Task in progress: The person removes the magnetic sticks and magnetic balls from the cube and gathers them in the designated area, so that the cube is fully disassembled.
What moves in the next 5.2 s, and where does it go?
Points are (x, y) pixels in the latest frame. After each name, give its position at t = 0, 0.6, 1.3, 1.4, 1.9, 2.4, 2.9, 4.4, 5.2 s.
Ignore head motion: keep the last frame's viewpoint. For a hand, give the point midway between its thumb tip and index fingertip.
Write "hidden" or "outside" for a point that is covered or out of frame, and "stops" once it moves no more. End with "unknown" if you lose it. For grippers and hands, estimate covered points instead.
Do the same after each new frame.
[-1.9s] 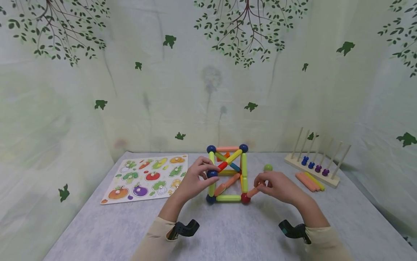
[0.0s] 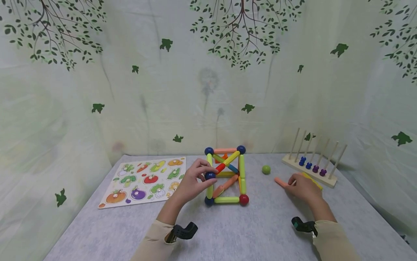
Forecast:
long pink magnetic stick: (284, 184) (296, 184) (298, 182) (298, 182) (300, 183) (300, 182) hidden (301, 183) (301, 183)
short pink magnetic stick: (218, 192) (218, 192) (218, 192) (218, 192) (218, 192) (218, 192) (218, 192) (219, 203) (222, 208)
right hand: (281, 186) (292, 188) (291, 182) (292, 182) (294, 181) (294, 180) (278, 166) (211, 205) (217, 211)

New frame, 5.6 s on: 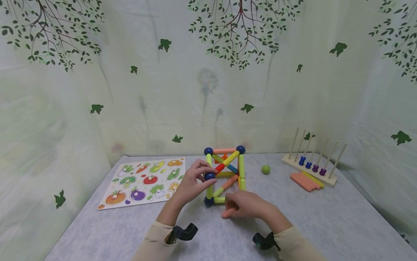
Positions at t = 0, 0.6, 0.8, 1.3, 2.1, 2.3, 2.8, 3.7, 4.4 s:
short pink magnetic stick: (229, 212) (235, 227) (235, 229) (234, 234) stops
short lime-green magnetic stick: (242, 186) (242, 186) (242, 186) (242, 186) (242, 187) (243, 187) (244, 187) (252, 190) (258, 194)
right hand: (219, 213) (226, 226) (224, 226) (222, 218) (236, 178) (235, 181) (235, 182) (242, 189) (246, 195)

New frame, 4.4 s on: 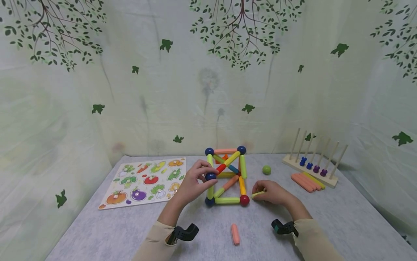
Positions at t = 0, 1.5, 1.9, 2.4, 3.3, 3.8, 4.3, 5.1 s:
short lime-green magnetic stick: (259, 194) (241, 224) (241, 230) stops
long lime-green magnetic stick: (243, 167) (243, 167) (243, 167) (243, 167) (246, 165) (252, 162) (253, 161) (257, 160)
right hand: (247, 195) (231, 223) (229, 223) (233, 190) (242, 169) (245, 164) (248, 162) (256, 161)

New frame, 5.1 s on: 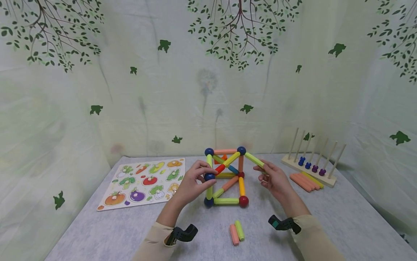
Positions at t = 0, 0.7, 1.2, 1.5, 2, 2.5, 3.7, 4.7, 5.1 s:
long lime-green magnetic stick: (255, 160) (255, 164) (259, 160) (260, 159) (260, 161) (262, 172) (253, 181) (289, 173) (291, 181)
right hand: (255, 161) (254, 165) (258, 161) (257, 160) (255, 162) (257, 170) (249, 181) (280, 171) (284, 180)

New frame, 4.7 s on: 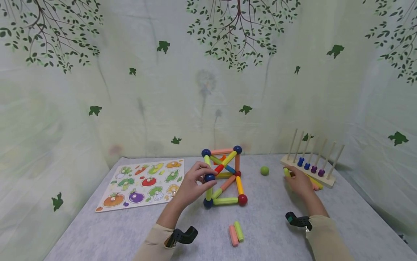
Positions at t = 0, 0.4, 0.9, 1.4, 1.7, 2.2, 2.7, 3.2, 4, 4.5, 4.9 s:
long lime-green magnetic stick: (288, 174) (290, 182) (293, 183) stops
short red magnetic stick: (219, 169) (219, 169) (219, 169) (219, 169) (219, 169) (219, 169) (219, 170) (221, 173) (223, 179) (225, 180) (237, 187)
right hand: (279, 172) (283, 181) (287, 182) (274, 172) (258, 169) (226, 169) (214, 167) (215, 169) (220, 179) (222, 181) (230, 185)

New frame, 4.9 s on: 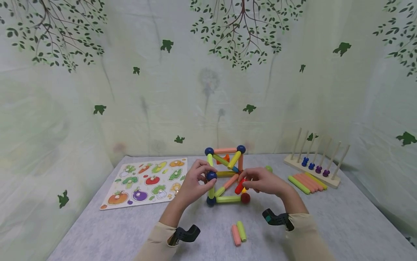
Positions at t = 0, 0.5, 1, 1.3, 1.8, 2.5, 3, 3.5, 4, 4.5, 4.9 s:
short red magnetic stick: (240, 186) (250, 226) (249, 230) stops
long yellow magnetic stick: (235, 159) (235, 159) (235, 159) (235, 159) (235, 159) (245, 160) (252, 158) (252, 160) (252, 161) (257, 168) (272, 174)
right hand: (233, 184) (239, 218) (235, 222) (233, 223) (228, 180) (240, 156) (244, 159) (248, 161) (249, 163) (253, 167) (269, 174)

